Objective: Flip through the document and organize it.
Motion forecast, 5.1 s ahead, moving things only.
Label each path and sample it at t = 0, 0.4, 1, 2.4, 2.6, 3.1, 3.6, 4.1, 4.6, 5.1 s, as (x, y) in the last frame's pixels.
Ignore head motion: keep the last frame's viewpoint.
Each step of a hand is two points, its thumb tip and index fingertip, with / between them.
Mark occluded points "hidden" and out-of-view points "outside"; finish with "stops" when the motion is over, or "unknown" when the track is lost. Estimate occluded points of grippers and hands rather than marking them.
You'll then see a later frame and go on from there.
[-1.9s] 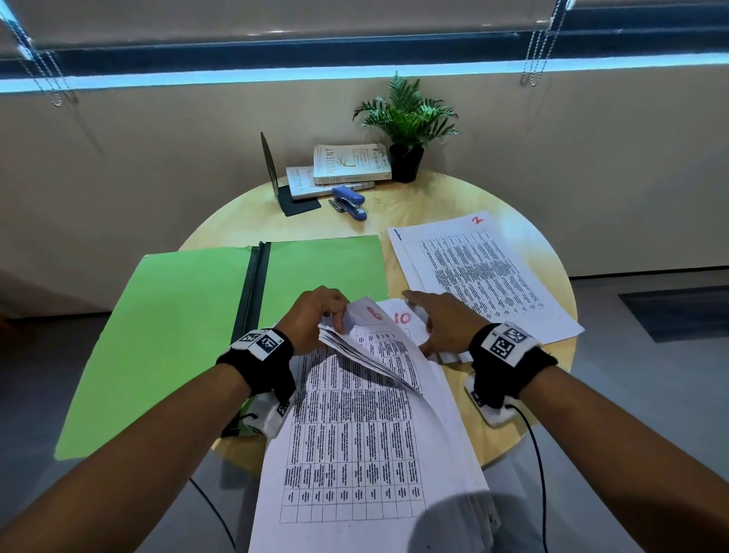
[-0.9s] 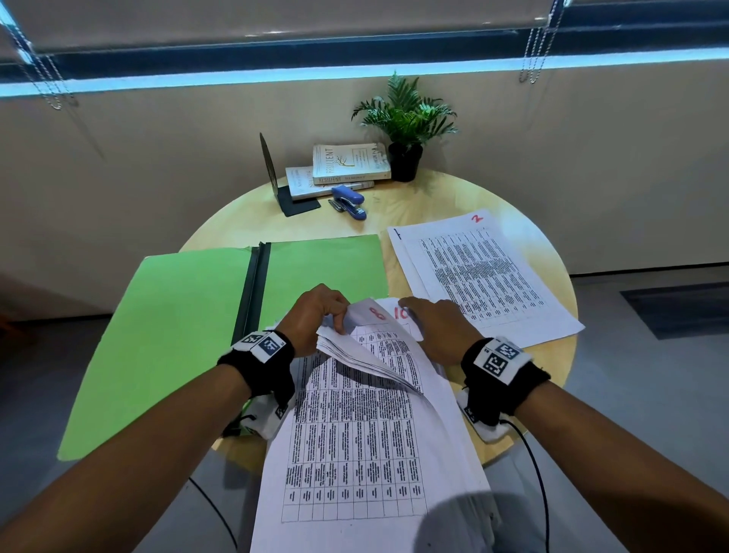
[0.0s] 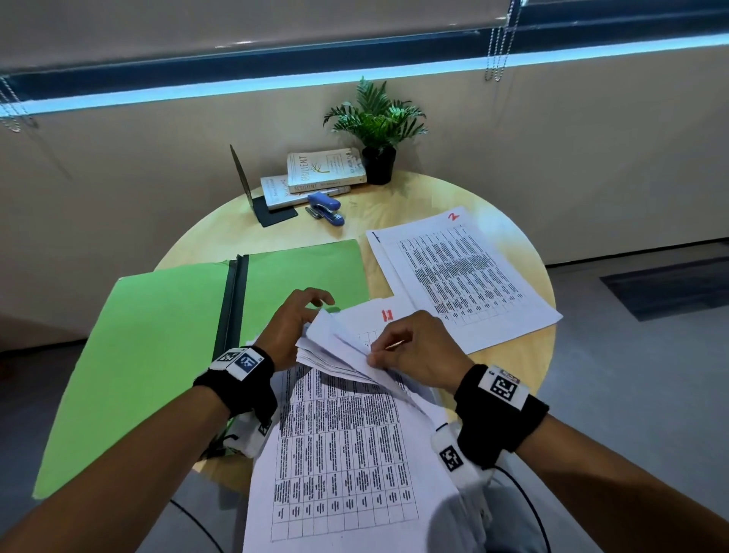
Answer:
left hand: (324, 321)/(331, 316) (315, 346)/(322, 339) (323, 333)/(332, 320) (317, 332)/(326, 334) (319, 336)/(327, 336) (313, 332)/(326, 315) (317, 333)/(325, 317) (317, 336)/(323, 321) stops
right hand: (370, 359)/(378, 359) (391, 348)/(399, 308) (379, 341)/(388, 339) (398, 328)/(404, 313) (398, 335)/(400, 324) (374, 344)/(397, 329) (364, 352)/(393, 336) (372, 331)/(381, 329) (373, 324)/(385, 326) (392, 320)/(377, 321)

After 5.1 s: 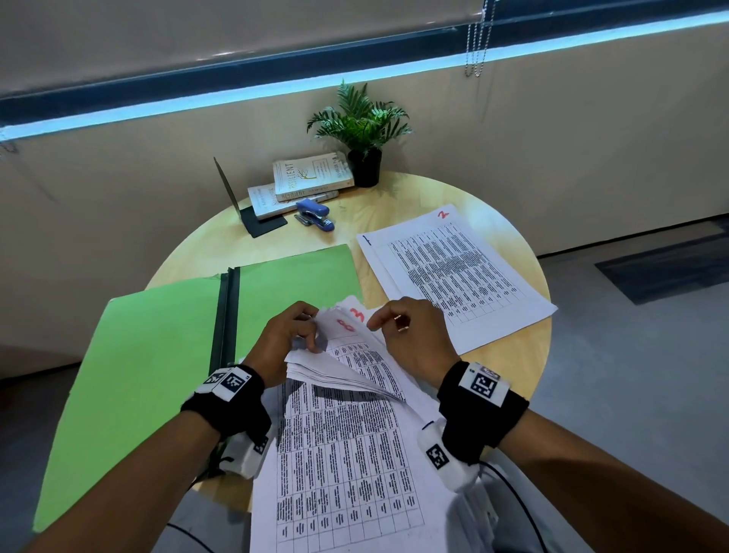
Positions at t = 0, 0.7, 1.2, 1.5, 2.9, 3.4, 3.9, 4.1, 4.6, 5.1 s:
left hand: (314, 344)/(317, 334) (313, 335)/(326, 322) (309, 346)/(313, 342) (314, 347)/(314, 342) (315, 340)/(326, 325) (316, 336)/(325, 327) (312, 335)/(327, 326) (308, 339)/(320, 342) (311, 346)/(320, 346) (313, 348)/(312, 317)
right hand: (386, 324)/(371, 327) (354, 361)/(369, 342) (384, 340)/(397, 309) (376, 333)/(384, 317) (359, 353)/(372, 326) (359, 359)/(374, 311) (357, 368)/(376, 313) (355, 372)/(372, 328) (367, 343)/(373, 341) (363, 347)/(364, 357)

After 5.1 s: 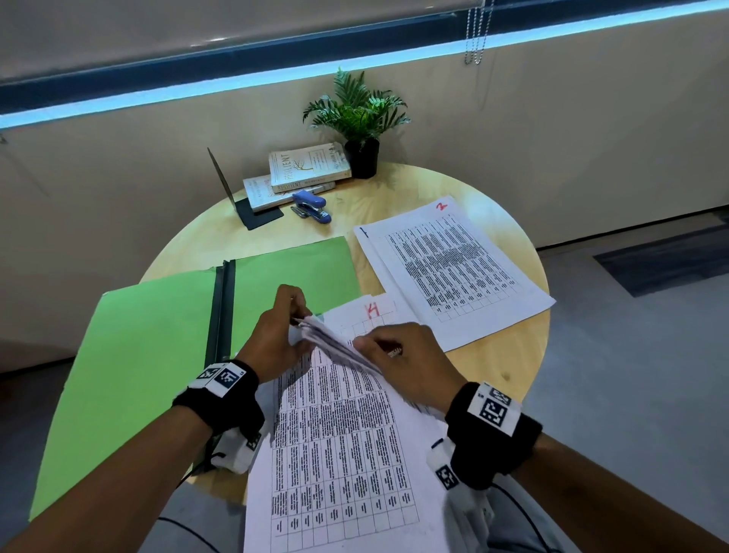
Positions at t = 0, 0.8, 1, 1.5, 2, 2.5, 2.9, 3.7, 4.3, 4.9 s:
left hand: (310, 342)/(308, 310) (309, 334)/(311, 337) (307, 338)/(318, 329) (305, 345)/(312, 326) (309, 345)/(327, 333) (307, 343)/(316, 336) (310, 343)/(319, 338) (314, 343)/(330, 323) (315, 354)/(316, 314) (309, 356)/(309, 325)
right hand: (359, 341)/(361, 351) (377, 333)/(390, 308) (367, 341)/(365, 328) (364, 353)/(386, 312) (361, 354)/(360, 350) (391, 330)/(391, 310) (372, 346)/(394, 324) (383, 355)/(391, 335) (376, 342)/(377, 350) (385, 324)/(411, 354)

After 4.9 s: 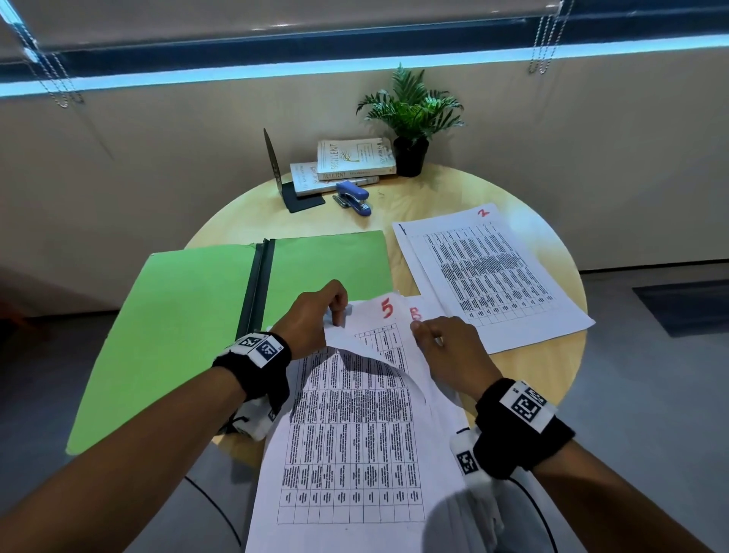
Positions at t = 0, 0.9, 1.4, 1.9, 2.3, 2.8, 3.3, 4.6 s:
left hand: (336, 341)/(341, 310) (339, 329)/(352, 306) (334, 329)/(342, 334) (330, 334)/(339, 320) (333, 323)/(329, 334) (336, 334)/(338, 336) (337, 331)/(341, 320) (327, 328)/(340, 323)
right hand: (416, 321)/(437, 354) (415, 332)/(417, 344) (407, 324)/(425, 352) (388, 349)/(392, 355) (410, 337)/(401, 331) (417, 348)/(423, 349) (395, 353)/(397, 348) (401, 344)/(411, 321)

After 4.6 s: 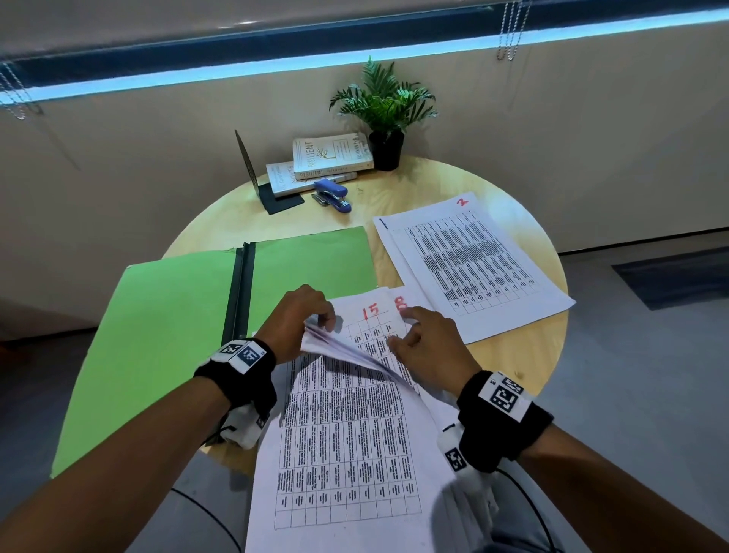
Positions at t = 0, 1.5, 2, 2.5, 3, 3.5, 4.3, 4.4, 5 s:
right hand: (388, 338)/(397, 314) (382, 334)/(393, 319) (386, 334)/(387, 315) (382, 349)/(389, 328) (378, 352)/(398, 329) (370, 313)/(389, 319) (371, 333)/(374, 351) (367, 351)/(377, 335) (358, 361)/(386, 306)

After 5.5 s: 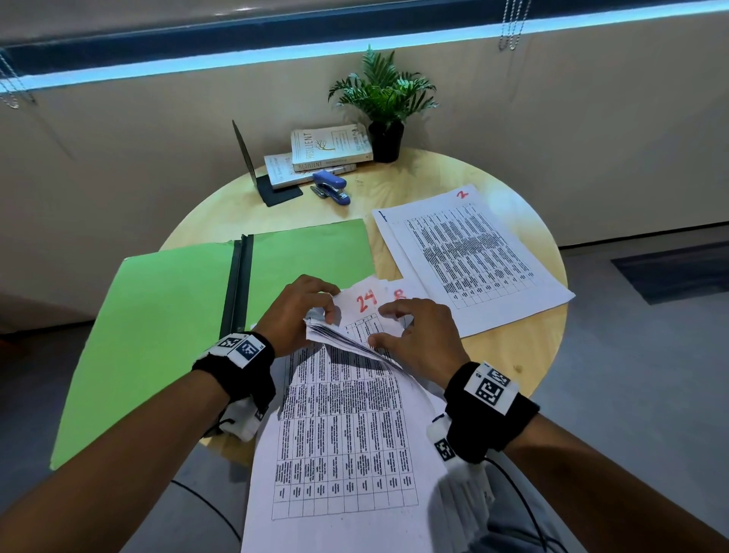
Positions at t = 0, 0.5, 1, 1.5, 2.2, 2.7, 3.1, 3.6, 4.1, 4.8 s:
left hand: (330, 335)/(332, 324) (332, 333)/(331, 323) (332, 335)/(330, 325) (316, 323)/(334, 311) (322, 327)/(331, 321) (311, 320)/(328, 309) unknown
right hand: (365, 340)/(381, 310) (401, 317)/(389, 309) (391, 324)/(391, 316) (370, 337)/(387, 317) (372, 346)/(395, 320) (363, 337)/(390, 320) (391, 323)/(391, 311) (368, 338)/(387, 316) (357, 350)/(383, 325) (368, 339)/(397, 302)

